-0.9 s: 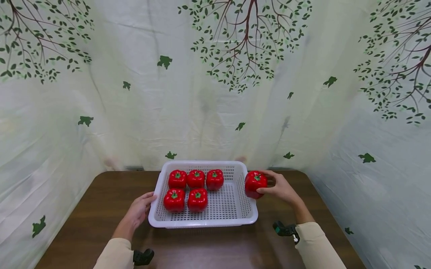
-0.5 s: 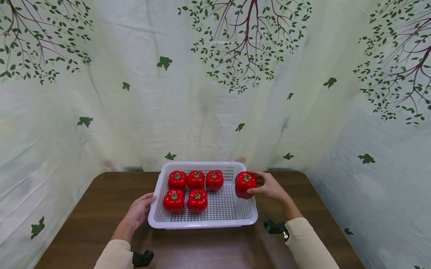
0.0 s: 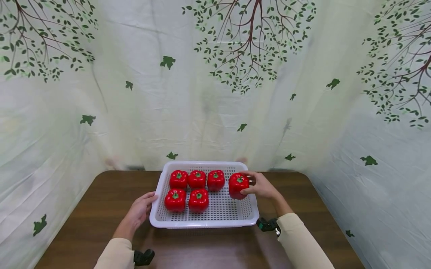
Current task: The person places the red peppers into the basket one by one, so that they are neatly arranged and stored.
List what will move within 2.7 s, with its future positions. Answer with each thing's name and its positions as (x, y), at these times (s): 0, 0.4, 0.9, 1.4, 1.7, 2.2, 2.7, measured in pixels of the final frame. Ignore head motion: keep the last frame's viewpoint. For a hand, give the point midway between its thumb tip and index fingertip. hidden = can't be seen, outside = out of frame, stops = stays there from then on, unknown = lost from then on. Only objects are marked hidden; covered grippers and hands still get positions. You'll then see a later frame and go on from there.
red bell pepper: (238, 186) (233, 188) (230, 191) (226, 194) (224, 197) stops
right hand: (233, 181) (227, 183) (223, 187) (220, 191) (218, 194) stops

